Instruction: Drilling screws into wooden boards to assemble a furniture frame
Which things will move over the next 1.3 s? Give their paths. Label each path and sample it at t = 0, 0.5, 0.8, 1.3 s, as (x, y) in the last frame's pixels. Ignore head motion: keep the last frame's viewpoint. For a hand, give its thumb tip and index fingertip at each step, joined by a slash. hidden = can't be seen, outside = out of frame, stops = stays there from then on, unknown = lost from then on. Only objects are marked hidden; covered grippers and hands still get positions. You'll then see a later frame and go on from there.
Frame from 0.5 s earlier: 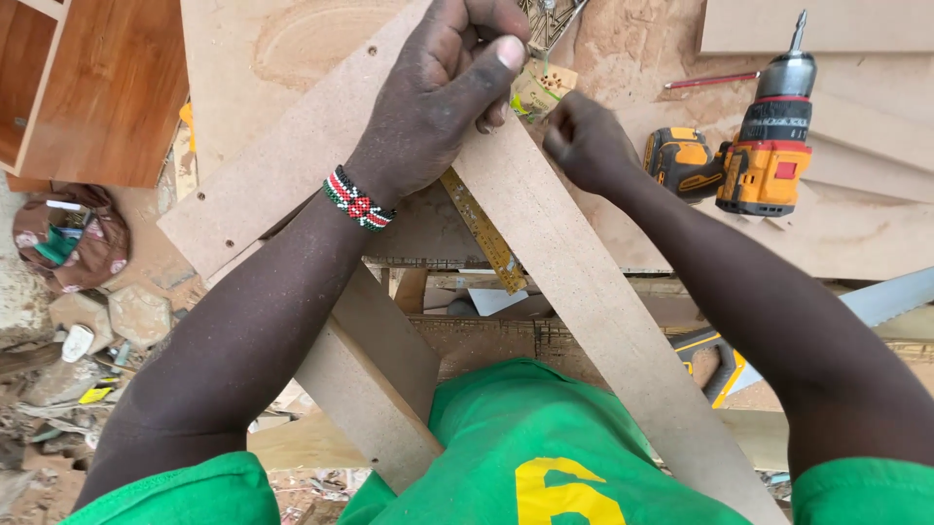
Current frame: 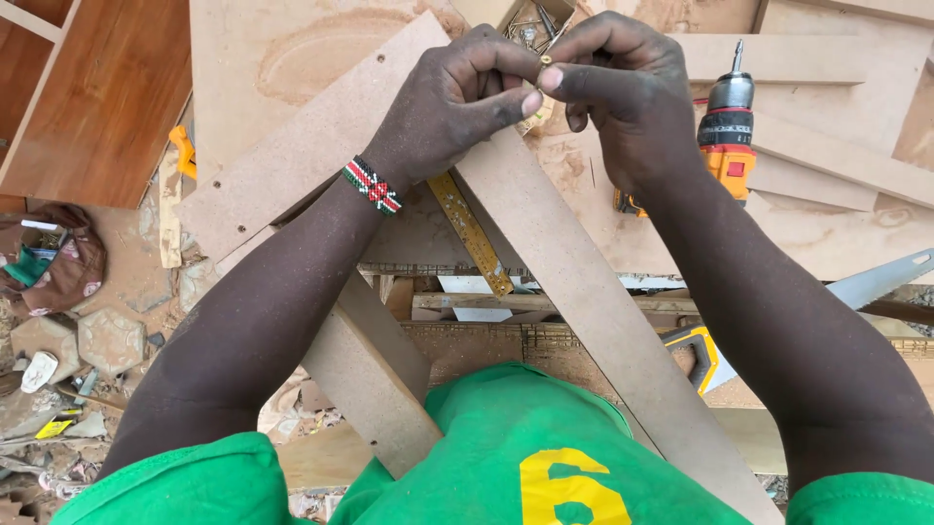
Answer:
small brass screw: (546, 60) (527, 68) (525, 107) (553, 162)
left hand: (541, 96)/(545, 78) (533, 92)/(518, 89) (532, 124)/(527, 124) (551, 174)/(556, 168)
right hand: (539, 80)/(552, 74) (622, 156)/(634, 79) (725, 233)/(742, 180) (674, 169)/(694, 141)

